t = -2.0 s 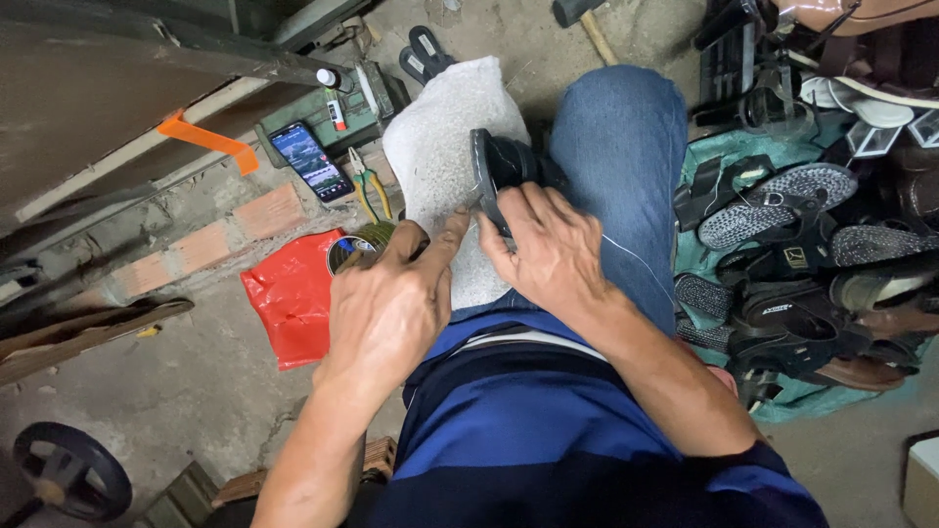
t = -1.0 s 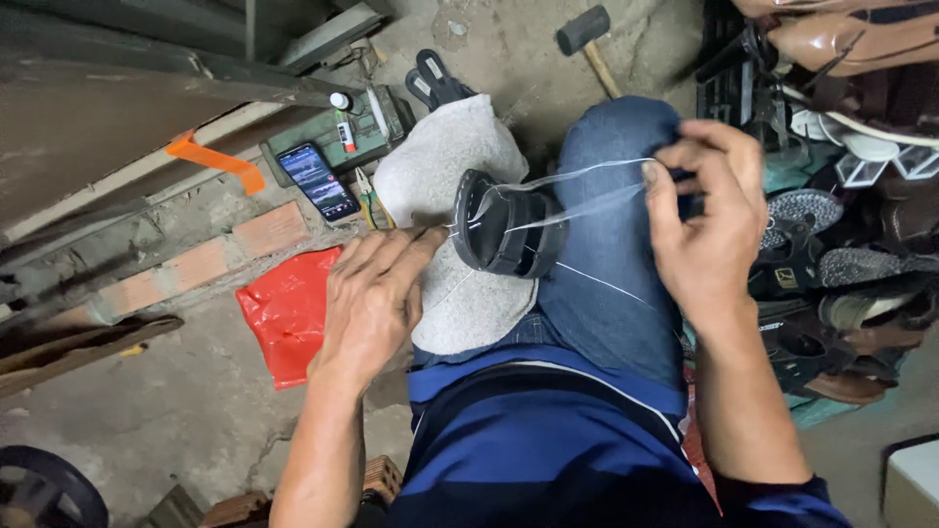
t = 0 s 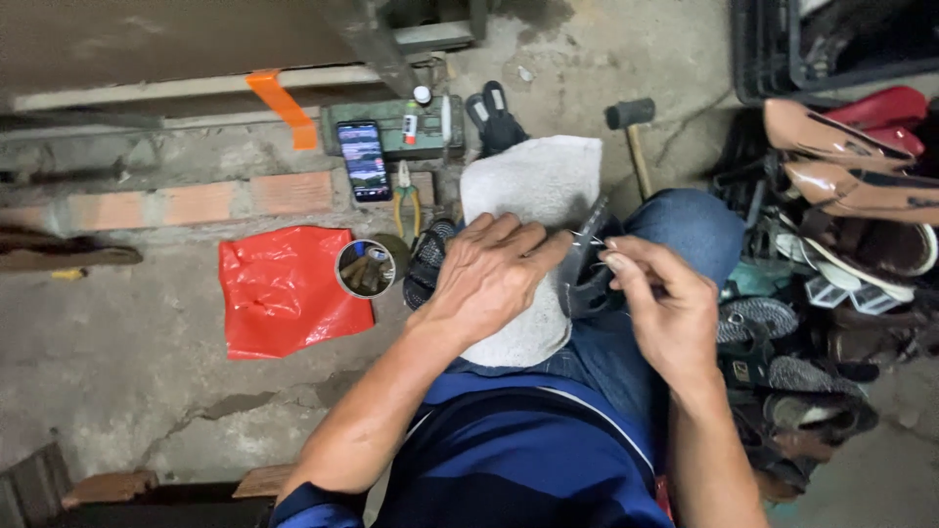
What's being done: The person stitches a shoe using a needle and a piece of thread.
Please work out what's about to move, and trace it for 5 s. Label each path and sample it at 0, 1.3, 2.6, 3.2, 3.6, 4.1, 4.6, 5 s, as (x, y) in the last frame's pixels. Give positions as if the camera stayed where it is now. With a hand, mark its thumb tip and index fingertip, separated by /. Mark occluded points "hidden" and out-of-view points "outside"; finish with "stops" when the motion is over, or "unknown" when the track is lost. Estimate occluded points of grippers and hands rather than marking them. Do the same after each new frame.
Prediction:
black sandal: (590, 261) (586, 260) (645, 263) (645, 263) (645, 263) (645, 263) (653, 273) (644, 272)
stitching awl needle: (584, 238) (497, 270) (372, 162) (374, 161) (378, 147) (445, 274) (494, 286) (598, 326)
white thread: (599, 242) (619, 248) (650, 255) (651, 255) (654, 255) (655, 250) (709, 276) (719, 302)
left hand: (544, 245)/(564, 246) (541, 266)/(513, 277) (384, 170)/(367, 142) (390, 167)/(367, 148) (371, 147)/(370, 127) (462, 267)/(466, 269) (530, 265)/(529, 267) (635, 303)/(636, 307)
right hand: (614, 259)/(610, 240) (635, 274)/(617, 265) (688, 293)/(685, 284) (692, 291)/(688, 283) (695, 290)/(690, 282) (690, 284)/(688, 271) (646, 312)/(676, 269) (626, 307)/(655, 286)

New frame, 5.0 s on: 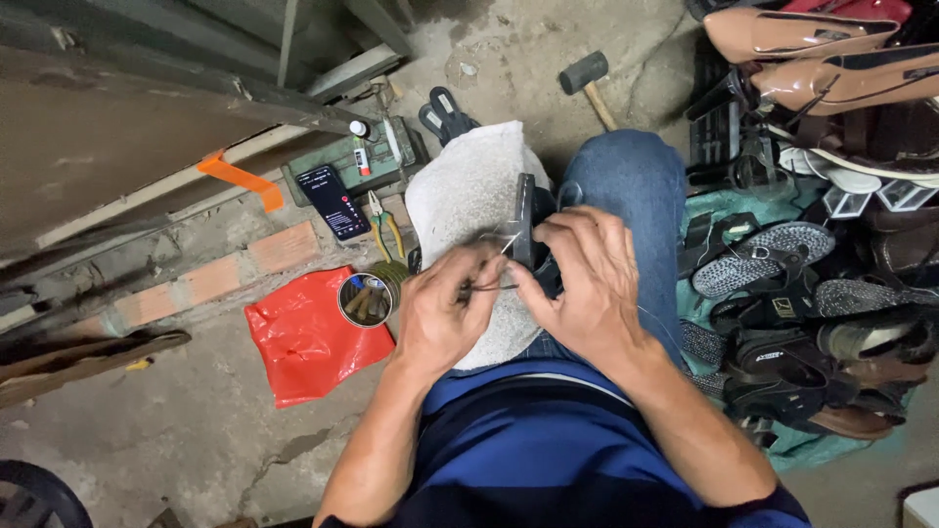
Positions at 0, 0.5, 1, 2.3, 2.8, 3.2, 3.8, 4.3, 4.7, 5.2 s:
black sandal: (534, 226) (530, 220) (527, 232) (518, 232) (521, 227) (529, 224) (516, 221) (516, 214) stops
stitching awl needle: (472, 290) (476, 292) (459, 269) (458, 301) (462, 302) (470, 302) (437, 269) (440, 271) (439, 272) (447, 265)
white thread: (509, 243) (510, 239) (518, 226) (494, 236) (501, 243) (509, 245) (501, 235) (498, 233) (495, 227) (501, 223)
left hand: (503, 260)/(506, 263) (499, 261)/(492, 293) (497, 242)/(498, 237) (481, 267)/(489, 252) (479, 267)/(492, 252) (489, 262)/(500, 247) (450, 291)/(438, 244) (445, 288)/(476, 267) (440, 290)/(478, 265) (449, 284)/(487, 247)
right hand: (510, 265)/(533, 238) (517, 257)/(533, 237) (543, 241)/(547, 239) (521, 268)/(529, 216) (507, 272)/(527, 244) (514, 271)/(535, 257) (494, 262)/(522, 234) (494, 252)/(518, 233) (494, 247)/(517, 231) (505, 241)/(519, 232)

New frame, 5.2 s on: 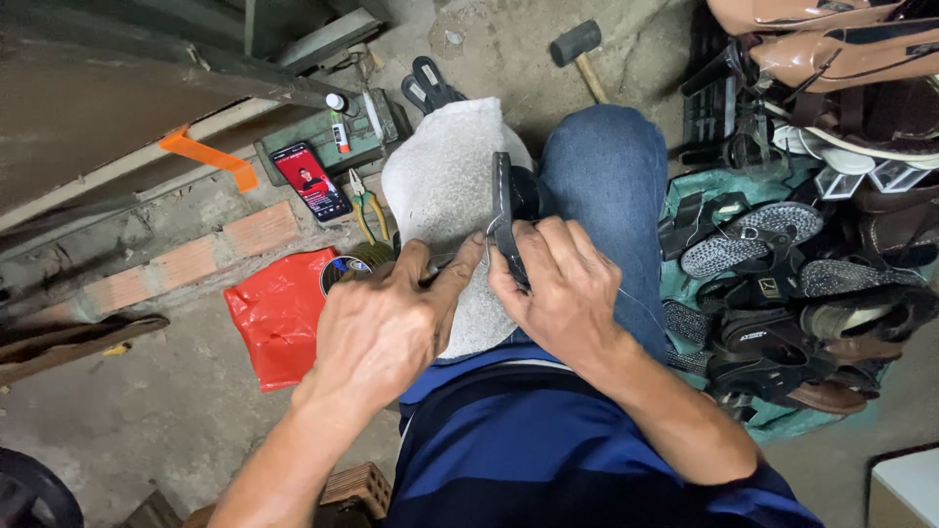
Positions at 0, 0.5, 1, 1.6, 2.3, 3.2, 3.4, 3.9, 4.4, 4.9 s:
black sandal: (514, 208) (518, 208) (516, 225) (496, 226) (487, 231) (502, 219) (502, 221) (499, 222) (513, 233) (506, 232)
stitching awl needle: (437, 270) (454, 243) (468, 228) (469, 231) (355, 278) (455, 300) (456, 297) (439, 293) (433, 287) (381, 317)
white thread: (496, 224) (493, 250) (557, 190) (498, 226) (438, 241) (481, 242) (481, 244) (472, 246) (510, 231) (501, 232)
left hand: (439, 290)/(481, 249) (465, 254)/(499, 229) (436, 252)/(464, 237) (454, 243)/(456, 242) (406, 278)/(354, 283) (485, 273)/(485, 273) (491, 279)/(486, 293) (456, 265)/(442, 290) (475, 267)/(471, 265) (424, 294)/(422, 275)
right hand: (499, 242)/(515, 233) (500, 242)/(515, 232) (620, 190)/(637, 166) (523, 243)/(511, 236) (512, 235)/(496, 224) (497, 264)/(506, 218) (504, 263)/(506, 243) (497, 262)/(508, 250) (559, 208)/(554, 223) (522, 237)/(519, 205)

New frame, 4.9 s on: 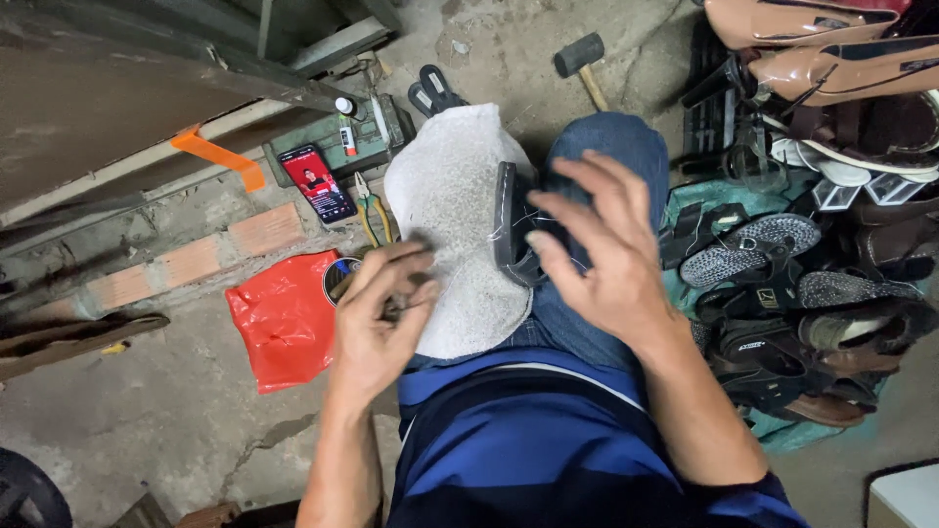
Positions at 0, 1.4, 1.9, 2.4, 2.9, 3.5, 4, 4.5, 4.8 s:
black sandal: (518, 224) (521, 219) (533, 204) (544, 188) (555, 181) (553, 177) (561, 184) (566, 192) (567, 197)
stitching awl needle: (395, 305) (461, 294) (428, 263) (324, 172) (320, 158) (370, 214) (410, 228) (487, 255) (424, 275)
white thread: (514, 224) (506, 250) (505, 235) (534, 221) (543, 220) (542, 215) (548, 216) (554, 216) (560, 219)
white towel: (456, 229) (456, 229) (456, 229) (456, 229) (456, 229) (456, 229) (490, 206) (515, 206) (504, 212)
left hand: (436, 284)/(436, 266) (494, 267)/(501, 264) (461, 245)/(456, 256) (331, 184)/(300, 144) (318, 161)/(307, 151) (384, 206)/(385, 202) (427, 223)/(431, 204) (491, 276)/(489, 237) (430, 294)/(424, 290)
right hand: (533, 230)/(532, 198) (510, 271)/(525, 234) (517, 262)/(540, 230) (524, 239)/(555, 210) (534, 230)/(564, 198) (530, 229)/(561, 198) (537, 236)/(567, 209) (547, 243)/(574, 212) (550, 249)/(575, 218)

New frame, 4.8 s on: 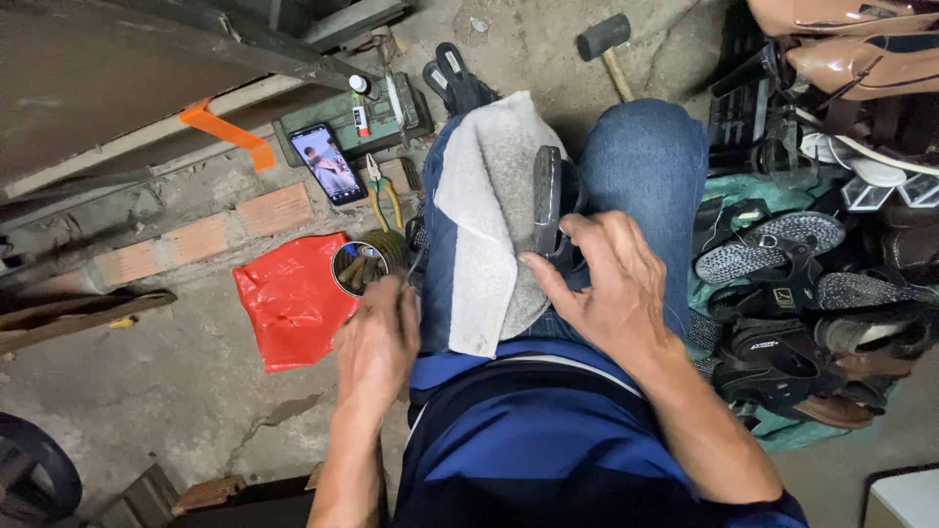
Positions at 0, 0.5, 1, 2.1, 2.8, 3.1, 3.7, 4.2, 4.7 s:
black sandal: (553, 202) (548, 207) (548, 205) (549, 204) (552, 200) (548, 201) (536, 237) stops
stitching awl needle: (409, 273) (488, 277) (506, 280) (516, 250) (491, 262) (511, 245) (513, 229) stops
white thread: (546, 224) (540, 221) (540, 216) (538, 215) (671, 313) (671, 313) (671, 313) (549, 229) (555, 233)
left hand: (414, 293)/(409, 288) (477, 324)/(488, 285) (487, 320)/(506, 290) (492, 285)/(522, 261) (500, 276)/(535, 240) (516, 264)/(541, 238) (489, 271)/(513, 235) (484, 271)/(512, 249) (486, 268)/(512, 249)
right hand: (534, 255)/(560, 225) (529, 253)/(558, 231) (530, 247)/(556, 227) (534, 237)/(556, 220) (547, 235)/(554, 222) (548, 243)/(554, 223) (699, 200)/(724, 176) (561, 238)/(555, 231) (575, 232)/(562, 216)

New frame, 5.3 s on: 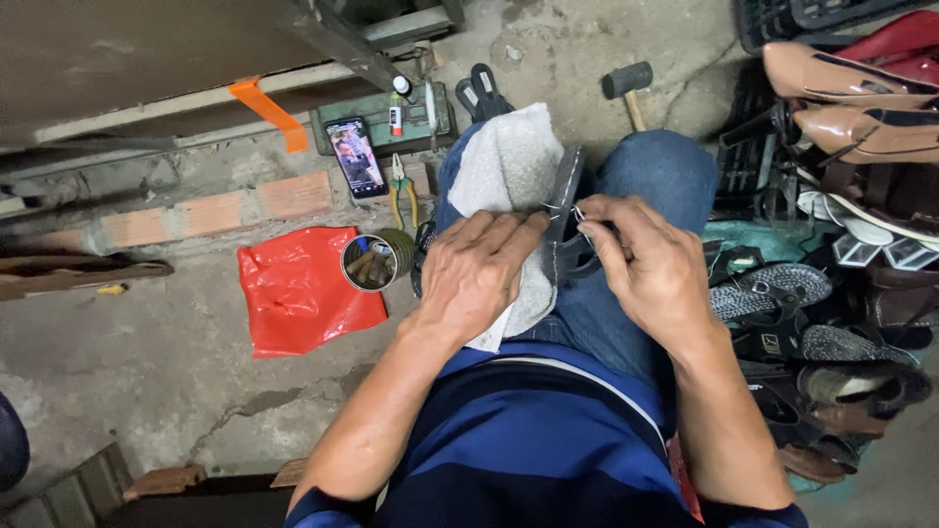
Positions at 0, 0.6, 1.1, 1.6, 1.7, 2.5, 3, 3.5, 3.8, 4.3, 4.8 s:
stitching awl needle: (555, 208) (528, 225) (442, 250) (473, 266) (469, 271) (533, 282) (541, 259) (512, 275) (497, 315) (476, 308) (487, 294)
white thread: (578, 214) (568, 221) (495, 234) (575, 221) (572, 220) (555, 227) (552, 220) (553, 229) (550, 254) (597, 218) (583, 218)
left hand: (523, 234)/(543, 233) (532, 236)/(511, 238) (485, 256)/(434, 261) (519, 259)/(504, 270) (513, 263)/(498, 272) (556, 264)/(535, 285) (530, 225)/(536, 214) (546, 261)/(549, 249) (533, 303)/(536, 303) (486, 300)/(482, 307) (517, 273)/(508, 238)
right hand: (584, 217)/(584, 208) (584, 222)/(580, 199) (558, 226)/(553, 213) (620, 199)/(624, 174) (618, 203)/(620, 178) (559, 254)/(570, 233) (556, 249)/(576, 234) (560, 250)/(578, 234) (587, 236)/(586, 234) (680, 200)/(683, 197) (598, 226)/(598, 197)

